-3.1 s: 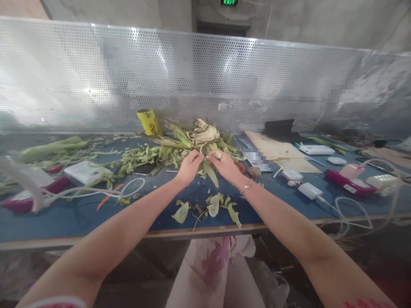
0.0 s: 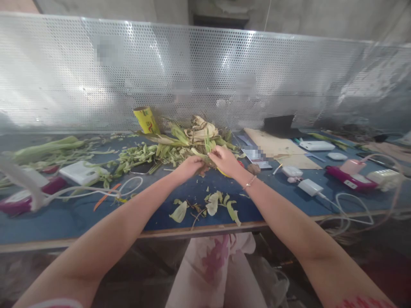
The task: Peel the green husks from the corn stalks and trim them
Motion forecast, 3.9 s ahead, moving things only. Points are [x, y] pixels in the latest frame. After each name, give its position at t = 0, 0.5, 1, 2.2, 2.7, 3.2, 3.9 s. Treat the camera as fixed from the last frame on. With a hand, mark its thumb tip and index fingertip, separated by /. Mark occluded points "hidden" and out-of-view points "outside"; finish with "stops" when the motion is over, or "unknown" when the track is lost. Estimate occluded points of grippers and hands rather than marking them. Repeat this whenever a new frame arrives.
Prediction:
left hand: [205, 165]/[207, 169] [208, 165]/[205, 170] [212, 162]/[202, 167] [210, 163]/[208, 164] [211, 155]/[206, 162] [202, 149]/[200, 160] [195, 148]/[195, 158]
right hand: [209, 154]/[213, 158] [210, 152]/[218, 159] [212, 147]/[219, 155] [211, 152]/[213, 156] [213, 147]/[214, 151] [209, 150]/[211, 155] [209, 146]/[212, 156]

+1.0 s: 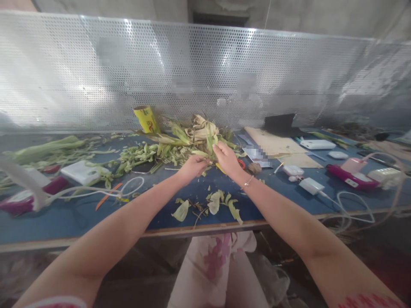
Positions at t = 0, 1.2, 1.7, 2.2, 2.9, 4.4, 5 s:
folded green corn husk strips: [211, 154] [208, 156] [209, 154] [206, 152] [203, 153] [208, 154] [203, 148]
left hand: [213, 161]/[203, 166] [211, 162]/[209, 163] [212, 154]/[207, 161] [203, 148]/[201, 159] [196, 147]/[196, 157] [209, 156]/[205, 158] [206, 150]/[200, 154]
right hand: [213, 146]/[220, 154] [212, 151]/[214, 155] [214, 146]/[215, 150] [210, 149]/[212, 154] [210, 145]/[214, 155] [209, 148]/[212, 154] [209, 143]/[210, 146]

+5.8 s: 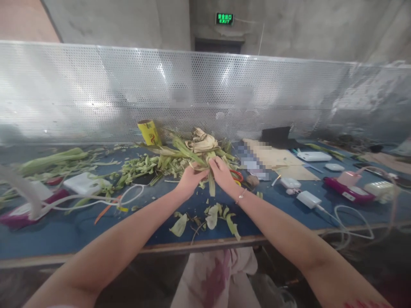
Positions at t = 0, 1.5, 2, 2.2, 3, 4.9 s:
left hand: [212, 171]/[208, 169] [210, 173]/[204, 169] [205, 165]/[204, 169] [199, 164]/[201, 167] [203, 167]/[200, 175] [197, 164]/[200, 168]
right hand: [210, 161]/[210, 167] [208, 164]/[211, 168] [207, 166]/[206, 168] [202, 170]/[201, 172] [208, 161]/[204, 164] [200, 169]/[201, 170]

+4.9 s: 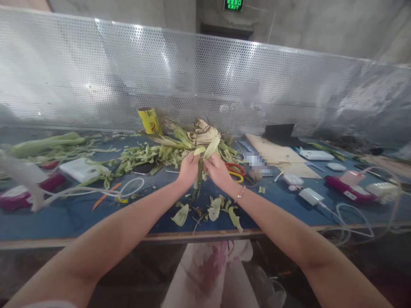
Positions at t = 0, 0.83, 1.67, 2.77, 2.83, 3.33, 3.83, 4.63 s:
folded green corn husk strips: [202, 157] [207, 161] [211, 157] [203, 159] [203, 159] [207, 161] [204, 171] [201, 161]
left hand: [200, 154]/[202, 159] [204, 154]/[202, 161] [212, 158]/[207, 164] [198, 151]/[196, 158] [198, 151]/[197, 157] [211, 160]/[206, 163] [204, 168]/[208, 165] [204, 157]/[201, 157]

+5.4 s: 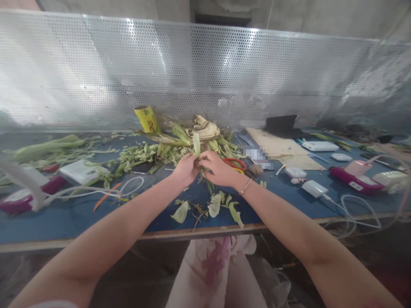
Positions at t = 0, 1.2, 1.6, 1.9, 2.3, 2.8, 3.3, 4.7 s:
folded green corn husk strips: [198, 159] [205, 155] [206, 157] [207, 157] [207, 158] [207, 159] [207, 160] [210, 163]
left hand: [201, 157]/[197, 156] [204, 154]/[204, 155] [206, 155]/[203, 156] [209, 155]/[205, 155] [212, 160]/[207, 161] [213, 161]/[207, 162] [210, 158]/[208, 158] [213, 159]/[211, 162]
right hand: [205, 172]/[197, 170] [208, 152]/[209, 153] [207, 152]/[210, 156] [208, 152]/[212, 156] [208, 152]/[213, 157] [210, 149]/[212, 157] [213, 154]/[213, 154] [210, 154]/[205, 156]

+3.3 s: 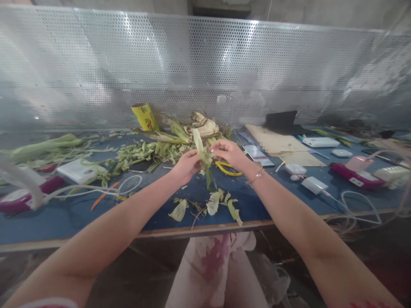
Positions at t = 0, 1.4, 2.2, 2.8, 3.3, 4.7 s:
right hand: [211, 152]/[212, 152] [208, 151]/[204, 153] [207, 154]/[207, 137] [213, 153]/[207, 153] [217, 150]/[213, 152] [216, 151]/[210, 155]

